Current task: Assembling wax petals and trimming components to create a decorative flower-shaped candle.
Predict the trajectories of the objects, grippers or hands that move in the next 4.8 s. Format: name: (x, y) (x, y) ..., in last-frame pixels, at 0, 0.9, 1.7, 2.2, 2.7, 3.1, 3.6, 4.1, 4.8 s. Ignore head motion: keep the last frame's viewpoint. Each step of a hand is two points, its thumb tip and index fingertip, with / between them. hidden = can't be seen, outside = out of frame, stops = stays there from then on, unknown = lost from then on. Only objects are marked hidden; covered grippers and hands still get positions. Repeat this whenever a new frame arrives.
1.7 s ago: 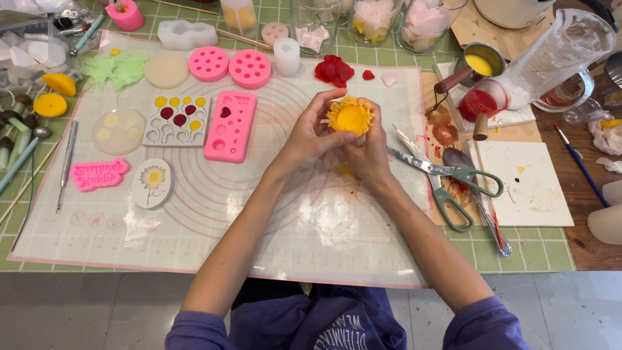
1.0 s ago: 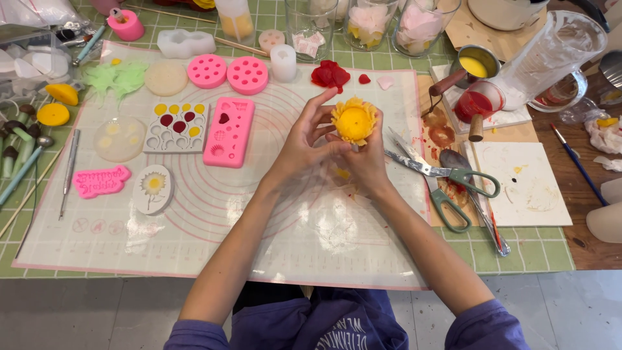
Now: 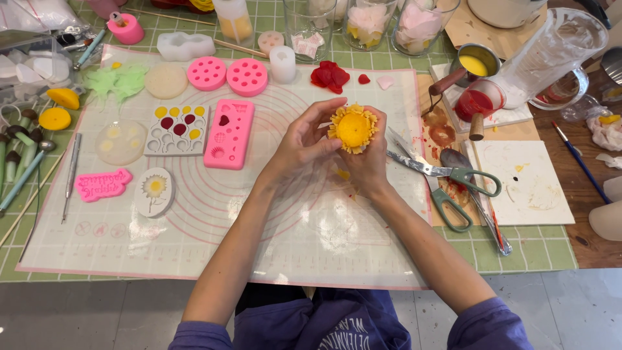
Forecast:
left hand: (343, 145)/(346, 102) (333, 147)/(334, 138) (332, 133)/(331, 120) (307, 96)/(296, 108) (330, 138)/(332, 134) (329, 137)/(333, 130) (330, 107)/(323, 108) (339, 133)/(339, 130) (338, 110)/(331, 112)
right hand: (329, 139)/(360, 109) (334, 141)/(355, 108) (337, 144)/(350, 107) (325, 140)/(345, 112) (324, 144)/(340, 113) (326, 151)/(338, 118) (329, 137)/(347, 110) (325, 143)/(342, 114) (328, 138)/(353, 111)

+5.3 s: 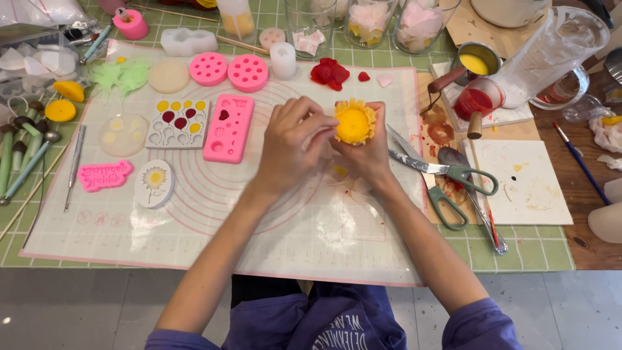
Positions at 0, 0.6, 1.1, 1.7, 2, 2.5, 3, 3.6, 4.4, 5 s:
yellow wax flower candle: (355, 123) (359, 123) (360, 125) (358, 125) (361, 127) (363, 125) (359, 128) (354, 128) (365, 119) (341, 122)
left hand: (332, 132)/(332, 124) (354, 142)/(334, 128) (358, 147)/(337, 129) (365, 146)/(335, 120) (342, 131)/(332, 123) (350, 143)/(338, 119) (336, 132)/(331, 115) (352, 131)/(337, 103) (350, 140)/(335, 96) (328, 151)/(322, 103)
right hand: (328, 135)/(357, 107) (338, 130)/(358, 112) (341, 130)/(361, 111) (344, 130)/(363, 110) (337, 129)/(361, 110) (341, 128)/(362, 111) (337, 131)/(359, 108) (331, 138)/(355, 109) (337, 131)/(352, 108) (329, 145)/(333, 120)

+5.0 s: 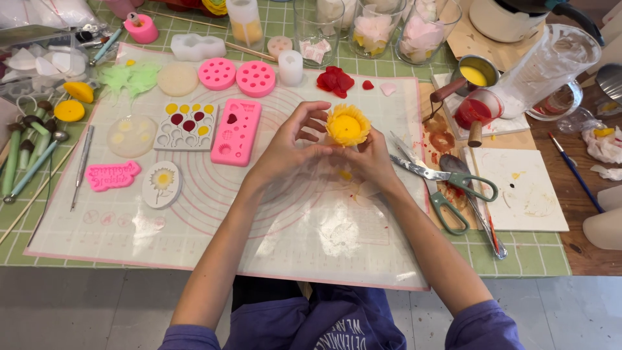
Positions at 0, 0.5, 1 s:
yellow wax flower candle: (347, 126) (312, 146) (295, 146)
left hand: (335, 154)/(330, 108) (293, 160)/(291, 126) (261, 153)/(253, 126)
right hand: (334, 149)/(338, 125) (308, 172)/(310, 137) (301, 175)/(304, 118)

